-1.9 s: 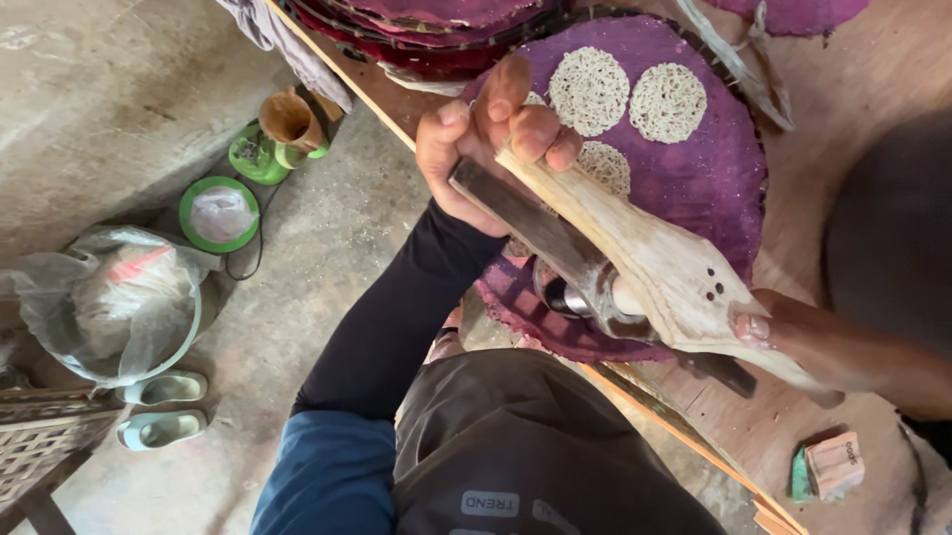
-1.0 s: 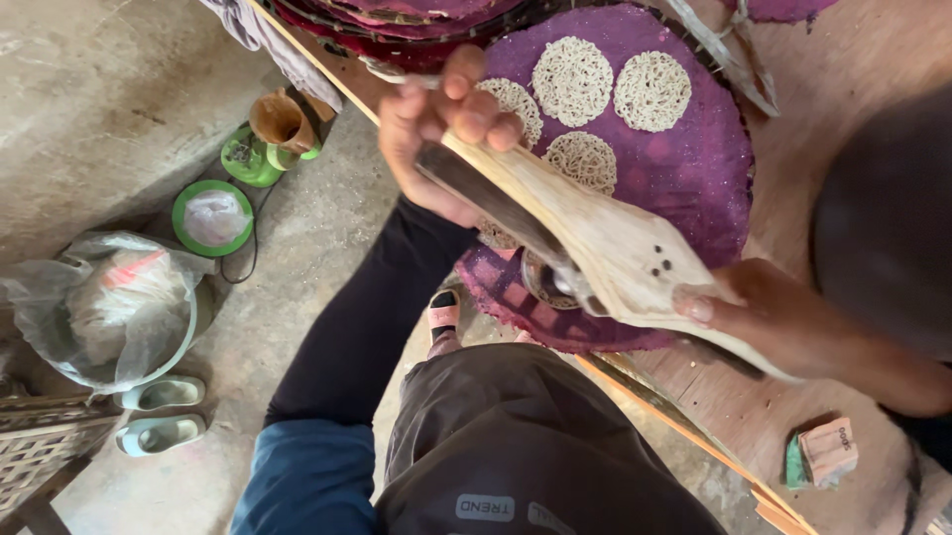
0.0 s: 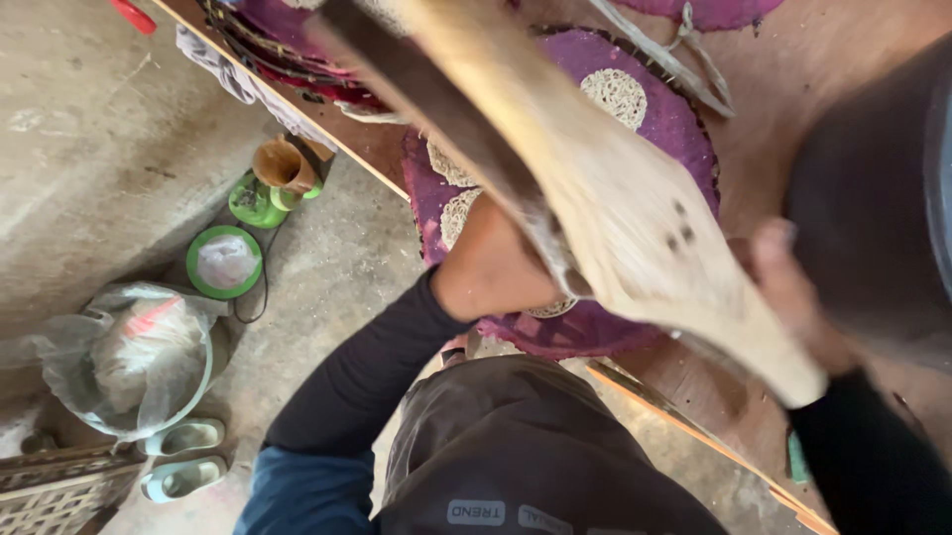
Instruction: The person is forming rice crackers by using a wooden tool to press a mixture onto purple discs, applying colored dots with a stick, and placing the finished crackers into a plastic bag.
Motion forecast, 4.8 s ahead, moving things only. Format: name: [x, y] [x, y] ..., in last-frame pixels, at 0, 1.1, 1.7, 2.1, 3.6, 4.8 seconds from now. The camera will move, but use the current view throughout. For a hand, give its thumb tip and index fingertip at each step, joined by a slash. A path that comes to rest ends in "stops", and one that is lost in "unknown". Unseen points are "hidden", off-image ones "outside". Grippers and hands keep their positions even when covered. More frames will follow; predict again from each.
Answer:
light wooden press plunger: [632, 223] [561, 159] [785, 188] [881, 191] [787, 228] [717, 220]
dark wooden press base with metal cylinder: [543, 238] [527, 228] [656, 200] [764, 186] [708, 229] [659, 204]
white ring mold: [547, 294] [601, 281] [649, 233] stops
left hand: [594, 265]/[595, 197] [579, 243]/[564, 181] [703, 242]/[694, 173] [621, 86]/[631, 75] outside [606, 23]/[600, 76]
right hand: [659, 319]/[644, 283] [574, 314]/[614, 228] [841, 241]/[742, 251] [871, 305]/[785, 282] [814, 296]/[741, 320] [747, 259]/[761, 321]

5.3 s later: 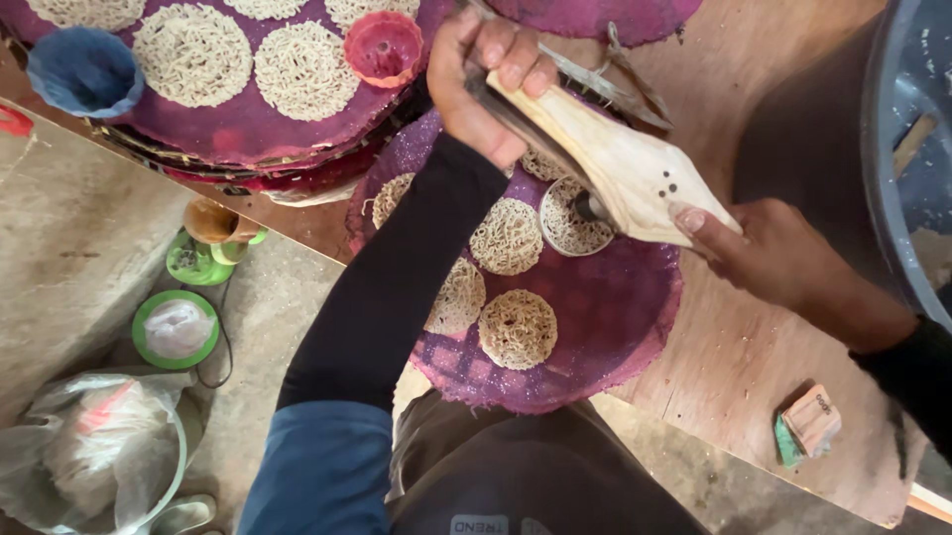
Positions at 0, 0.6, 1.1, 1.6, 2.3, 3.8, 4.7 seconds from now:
light wooden press plunger: [640, 181] [649, 167] [586, 131] [501, 154] [479, 146] outside outside
dark wooden press base with metal cylinder: [583, 186] [583, 150] [475, 101] [374, 145] [380, 154] [719, 281] [728, 272]
left hand: [460, 5]/[474, 57] outside/[499, 0] [610, 181]/[607, 139] [539, 191]/[512, 148] [522, 188]/[496, 145] [648, 319]/[686, 288] outside
right hand: [680, 216]/[715, 271] [689, 211]/[689, 242] [602, 242]/[600, 190] [553, 249]/[571, 179] [552, 254]/[568, 185] outside outside

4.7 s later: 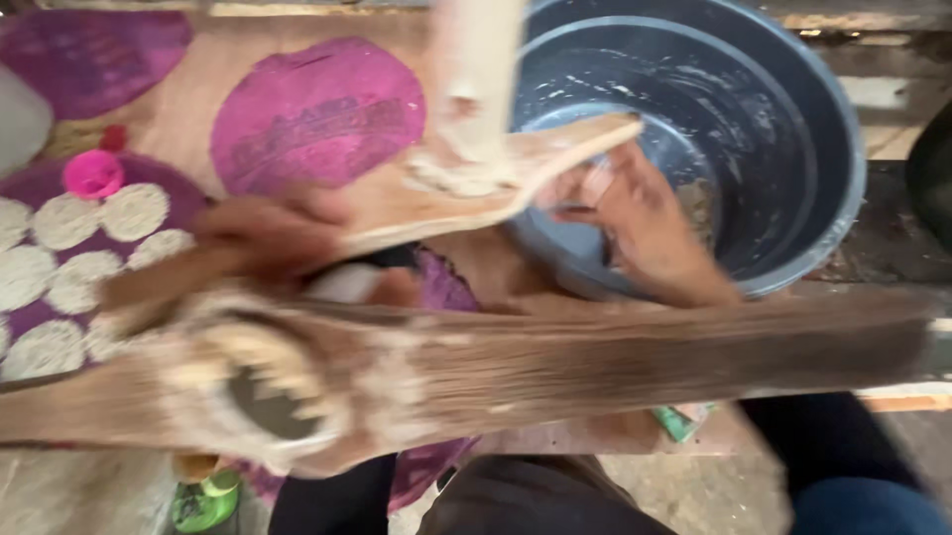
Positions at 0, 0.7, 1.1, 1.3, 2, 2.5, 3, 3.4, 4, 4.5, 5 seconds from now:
light wooden press plunger: [461, 171] [626, 122] [625, 113] [621, 123] [593, 140] [485, 77] [497, 74] [515, 83] [541, 48] [515, 50] [528, 170]
dark wooden press base with metal cylinder: [283, 386] [677, 251] [701, 229] [695, 235] [644, 259] [577, 145] [591, 157] [586, 157] [597, 118] [600, 103] [475, 88]
wooden-handled dough knife: hidden [667, 205] [731, 241] [770, 263] [731, 280] [748, 224] [700, 224] [779, 180] [739, 171] [679, 179] [732, 193]
lump of dough: hidden [779, 153] [779, 153] [779, 153] [738, 236] [681, 204] [648, 206] [682, 164] [663, 93] [638, 71] [479, 82]
left hand: [571, 353]/[544, 299] [654, 193]/[650, 163] [689, 170]/[688, 133] [684, 181]/[670, 147] [575, 176]/[616, 176] [540, 90]/[503, 76] [570, 113]/[566, 82] [592, 125]/[575, 112] [606, 106]/[579, 84] [613, 62]/[548, 44] [540, 101]/[487, 55]
right hand: [601, 172]/[586, 153] [689, 184]/[679, 182] [822, 220]/[815, 224] [814, 268]/[807, 273] [770, 282]/[757, 280] [794, 231]/[785, 222] [731, 228]/[724, 225] [821, 183]/[794, 161] [807, 195]/[801, 163] [707, 225]/[707, 180] [791, 206]/[790, 194]

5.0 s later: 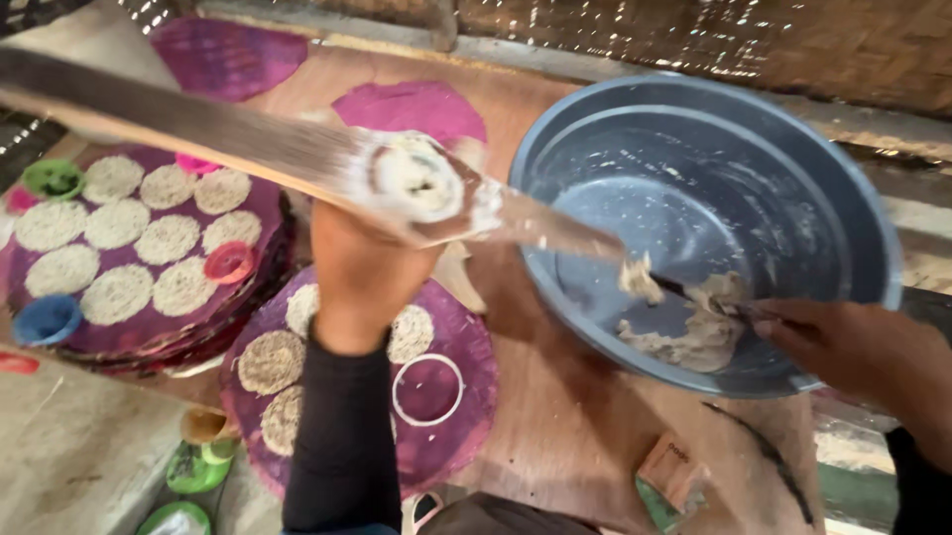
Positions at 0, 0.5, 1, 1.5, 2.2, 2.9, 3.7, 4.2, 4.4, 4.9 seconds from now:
light wooden press plunger: [454, 260] [492, 393] [495, 379] [430, 406] [369, 369] [356, 378] [326, 372] [354, 368] [357, 354] [299, 320]
dark wooden press base with metal cylinder: [414, 181] [318, 271] [283, 412] [349, 426] [330, 398] [325, 403] [295, 389] [322, 385] [326, 364] [255, 350]
lump of dough: [414, 178] [291, 270] hidden hidden hidden hidden hidden hidden hidden hidden
left hand: [470, 203]/[434, 152] [347, 260]/[359, 239] [305, 426]/[291, 393] [369, 475]/[371, 416] [162, 275]/[212, 253] [186, 285]/[212, 289] [178, 278]/[195, 284] [204, 270]/[223, 270] [149, 249]/[205, 238] [302, 366]/[302, 323]
right hand: [767, 330]/[772, 316] [563, 339]/[526, 309] [475, 441]/[502, 352] [432, 516]/[464, 413] [476, 383]/[469, 429] [437, 393]/[459, 434] [395, 390]/[438, 431] [423, 386]/[466, 419] [441, 384]/[471, 401] [373, 432]/[395, 361]

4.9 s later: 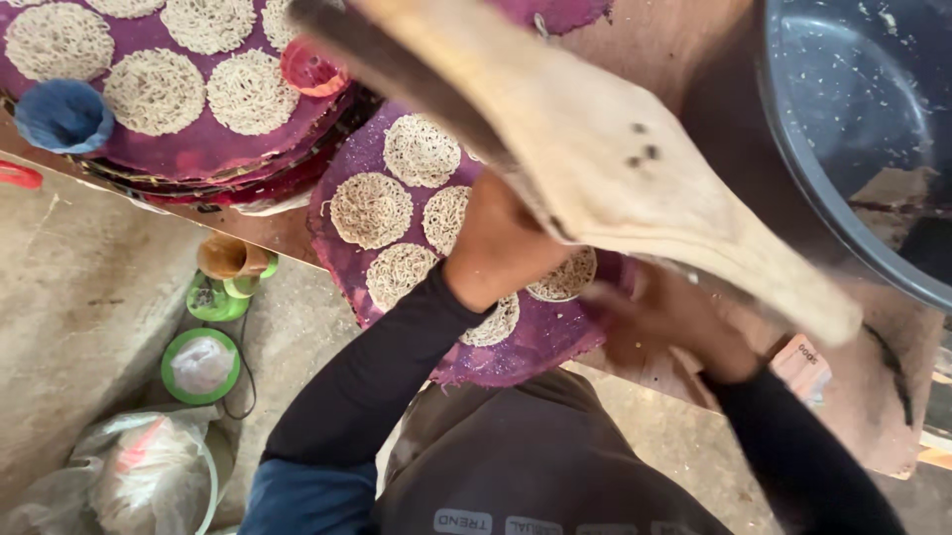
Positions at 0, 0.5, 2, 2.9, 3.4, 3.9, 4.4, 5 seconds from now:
light wooden press plunger: [610, 163] [560, 155] [536, 130] [531, 133] [511, 128] [505, 132] [507, 178] [663, 99]
dark wooden press base with metal cylinder: [528, 193] [506, 204] [507, 196] [502, 191] [488, 192] [481, 196] [441, 184] outside
white ring mold: [559, 267] [568, 262] hidden [602, 227] [613, 229] [616, 233] [736, 304] [701, 338]
left hand: [609, 226]/[605, 169] [581, 214]/[566, 153] [560, 198]/[555, 145] [557, 198]/[551, 148] [547, 198]/[537, 144] [545, 200]/[536, 151] [550, 233]/[536, 169] [475, 241]/[395, 188]
right hand: [586, 302]/[607, 228] [561, 302]/[577, 222] [669, 204]/[689, 192] [660, 208]/[667, 203] [670, 235]/[659, 225] [669, 234]/[662, 228] [783, 303]/[786, 297] [640, 217]/[671, 143]

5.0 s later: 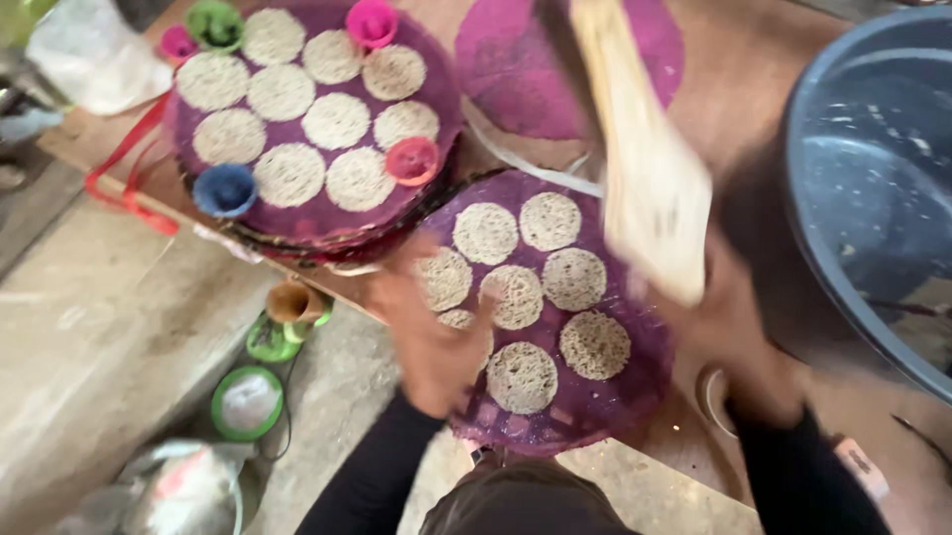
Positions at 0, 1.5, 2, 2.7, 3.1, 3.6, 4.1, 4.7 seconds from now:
light wooden press plunger: [652, 186] [620, 94] stops
dark wooden press base with metal cylinder: [580, 97] [642, 134] [642, 134] [642, 134] [642, 134] hidden hidden hidden
round woven tray with purple cloth and crackers: [528, 309] [478, 374] [477, 495] [322, 402] [199, 160] [157, 119] [23, 88] [23, 88]
stack of small pink and yellow cups: [178, 43] [178, 43] [178, 43] [178, 43] [178, 43] [178, 43] [162, 86] [107, 100]
left hand: [491, 295]/[428, 249] [354, 433]/[380, 413] [300, 518]/[338, 485] [107, 424]/[164, 404] [84, 189]/[97, 176] [68, 166]/[63, 162] [27, 173]/[6, 138] outside/[0, 67]
right hand: [636, 281]/[661, 221] [641, 346]/[631, 338] [666, 457]/[668, 446] [634, 321]/[630, 305] [449, 154]/[460, 146] [410, 150]/[430, 148] [110, 47]/[104, 41] [5, 39]/outside

